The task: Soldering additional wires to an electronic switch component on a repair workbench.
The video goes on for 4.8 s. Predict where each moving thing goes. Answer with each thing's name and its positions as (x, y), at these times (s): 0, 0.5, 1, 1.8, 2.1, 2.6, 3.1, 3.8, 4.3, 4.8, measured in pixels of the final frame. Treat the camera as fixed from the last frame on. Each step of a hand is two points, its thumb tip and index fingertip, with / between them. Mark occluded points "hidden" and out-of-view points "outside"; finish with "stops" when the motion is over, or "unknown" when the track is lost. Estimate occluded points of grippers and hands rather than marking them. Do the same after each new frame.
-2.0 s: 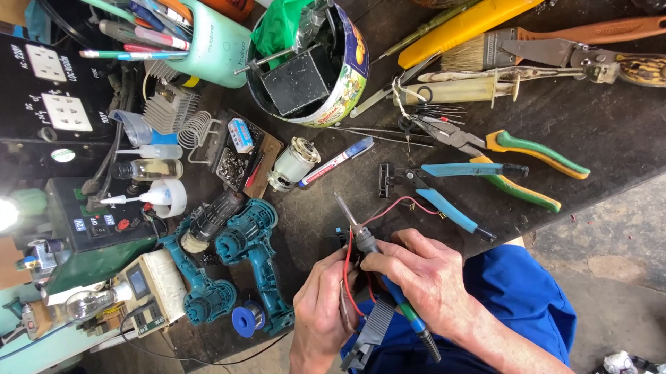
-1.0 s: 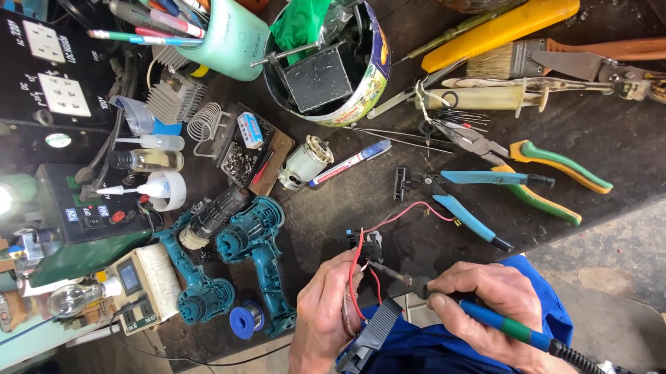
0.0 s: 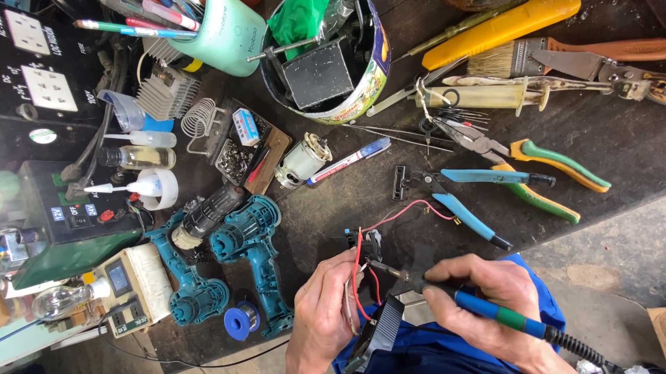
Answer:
blue and green soldering iron: (477, 304) (478, 300) (479, 298) (481, 299) (482, 297) (482, 298) (481, 299) (482, 294) (495, 294) (427, 312)
black battery connector with red and white wires: (379, 333) (381, 332) (383, 333) (386, 328) (385, 328) (386, 326) (391, 328) (391, 328) (384, 330) (372, 336)
left hand: (357, 272)/(357, 263) (364, 273)/(358, 268) (365, 273)/(359, 267) (363, 270)/(360, 267) (364, 268)/(361, 264) (365, 269)/(361, 266) (369, 269)/(361, 270) (373, 270)/(364, 271) (368, 271)/(359, 273) (353, 278)/(355, 278)
right hand: (430, 290)/(432, 281) (425, 294)/(424, 286) (425, 294)/(424, 286) (425, 293)/(427, 284) (428, 291)/(428, 282) (428, 291)/(428, 283) (426, 292)/(426, 285) (427, 285)/(431, 279) (441, 286)/(446, 275) (393, 322)/(399, 310)

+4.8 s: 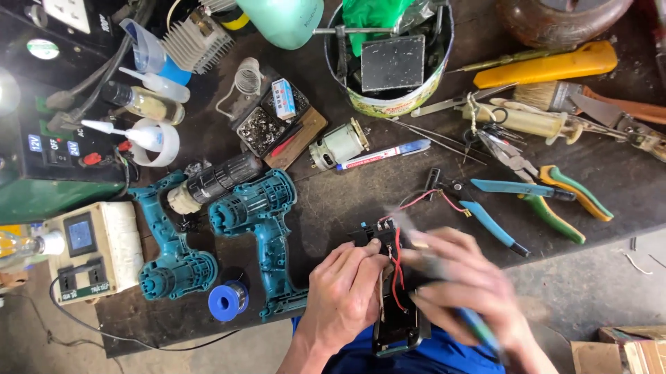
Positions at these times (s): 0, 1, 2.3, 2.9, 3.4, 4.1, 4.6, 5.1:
blue and green soldering iron: (458, 301) (480, 301) outside (252, 85) (256, 89) (248, 115) stops
black battery connector with red and white wires: (398, 320) (401, 326) (354, 365) hidden hidden hidden (365, 343) (383, 338)
green and yellow long-nose pliers: (536, 183) (536, 183) (536, 183) (536, 183) (536, 183) (544, 189) outside (490, 366)
left hand: (384, 263)/(383, 264) (393, 267)/(387, 266) outside unknown
right hand: (420, 308)/(429, 297) (445, 292)/(463, 291) outside (185, 94)/(210, 96) (201, 106)/(213, 87) (520, 220)/(565, 186) (636, 289)/outside (499, 365)/(502, 357)

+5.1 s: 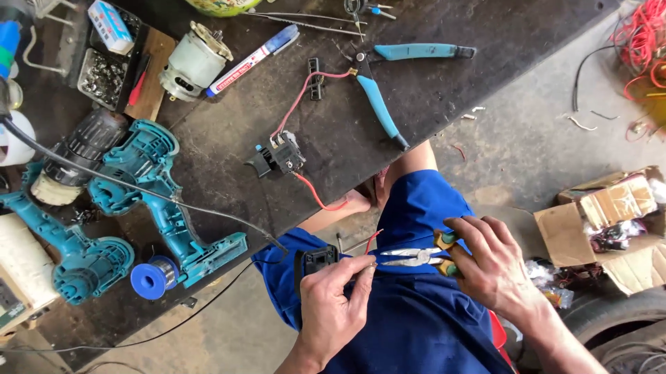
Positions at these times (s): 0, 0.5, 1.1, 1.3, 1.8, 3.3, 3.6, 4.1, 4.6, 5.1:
black battery connector with red and white wires: (316, 264) (312, 262) (287, 268) (293, 274) stops
green and yellow long-nose pliers: (439, 256) (432, 264) (432, 264) (423, 261) (417, 271) (416, 274) (417, 273) (426, 296) (412, 274) (412, 274)
left hand: (371, 266)/(375, 260) (370, 268)/(372, 265) (350, 272)/(353, 266) (354, 274)/(354, 274) (355, 278)/(356, 276) (357, 278)/(355, 275) (357, 276)/(356, 274) (356, 282)/(358, 273) (354, 274)/(352, 273) (352, 277)/(351, 275)
right hand: (447, 251)/(451, 243) (442, 257)/(446, 254) (430, 288)/(436, 275) (427, 266)/(422, 241) (435, 260)/(413, 249) (437, 265)/(414, 254) (433, 262)/(419, 256) (427, 312)/(443, 316) (424, 273)/(410, 254) (421, 265)/(412, 256)

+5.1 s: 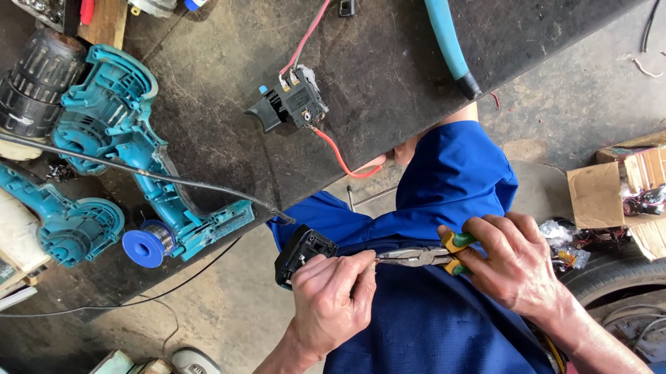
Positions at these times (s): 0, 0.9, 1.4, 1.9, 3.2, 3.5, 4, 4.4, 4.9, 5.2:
black battery connector with red and white wires: (304, 255) (307, 251) (306, 250) (309, 251) (321, 243) (345, 245) (339, 254) (328, 252) stops
green and yellow long-nose pliers: (443, 255) (445, 258) (442, 268) (442, 253) (462, 238) (456, 250) (461, 251) (454, 254) (444, 258) (445, 257)
left hand: (373, 260)/(372, 257) (375, 264)/(374, 264) (378, 263)/(377, 255) (377, 261)/(375, 258) (382, 256)/(381, 244) (394, 267)/(397, 259) (398, 273)/(399, 265) (381, 257)/(384, 249) stops
right hand: (454, 244)/(444, 233) (463, 253)/(450, 239) (447, 291)/(445, 277) (456, 248)/(440, 232) (465, 251)/(470, 234) (465, 260)/(463, 243) (474, 260)/(468, 245) (478, 249)/(458, 241) (466, 255)/(443, 238) (467, 255)/(448, 240)

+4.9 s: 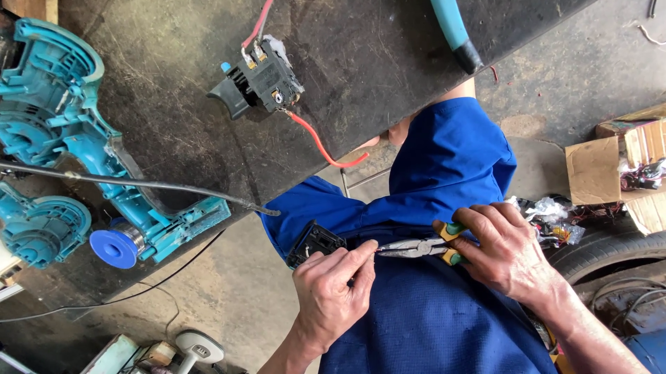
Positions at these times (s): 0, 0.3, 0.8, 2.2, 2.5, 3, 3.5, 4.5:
black battery connector with red and white wires: (314, 245) (315, 245) (316, 242) (319, 239) (309, 233) (319, 240) (322, 239) (309, 236)
green and yellow long-nose pliers: (440, 246) (441, 246) (442, 250) (442, 250) (448, 268) (444, 243) (441, 246) (445, 266)
right hand: (463, 242)/(440, 225) (465, 242)/(445, 228) (455, 251)/(455, 243) (460, 248)/(455, 238) (447, 286)/(468, 287) (454, 245)/(437, 223) (445, 235)/(443, 228) (444, 285)/(459, 280)

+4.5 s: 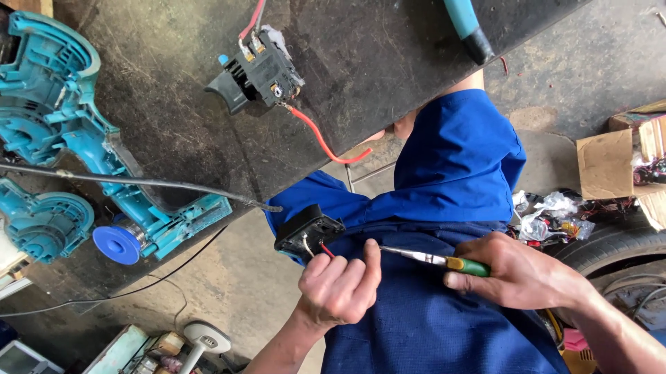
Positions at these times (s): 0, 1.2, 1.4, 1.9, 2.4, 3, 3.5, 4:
black battery connector with red and white wires: (308, 232) (330, 238) (332, 238) (315, 229) (325, 236) (328, 236) (340, 238) (308, 225)
green and yellow long-nose pliers: (447, 263) (446, 245) (445, 248) (445, 258) (446, 241) (443, 243) (445, 246) (440, 248)
left hand: (367, 253)/(372, 245) (371, 262)/(376, 267) (376, 262)/(378, 262) (368, 256)/(376, 249) (369, 258)/(376, 256) (371, 262)/(375, 266) (374, 268)/(378, 272) (366, 245)/(368, 243)
right hand: (446, 282)/(462, 277) (447, 227)/(455, 230) (467, 240)/(459, 234) (446, 281)/(472, 276) (453, 240)/(437, 218) (439, 224)/(441, 222) (448, 230)/(438, 220) (439, 268)/(444, 258)

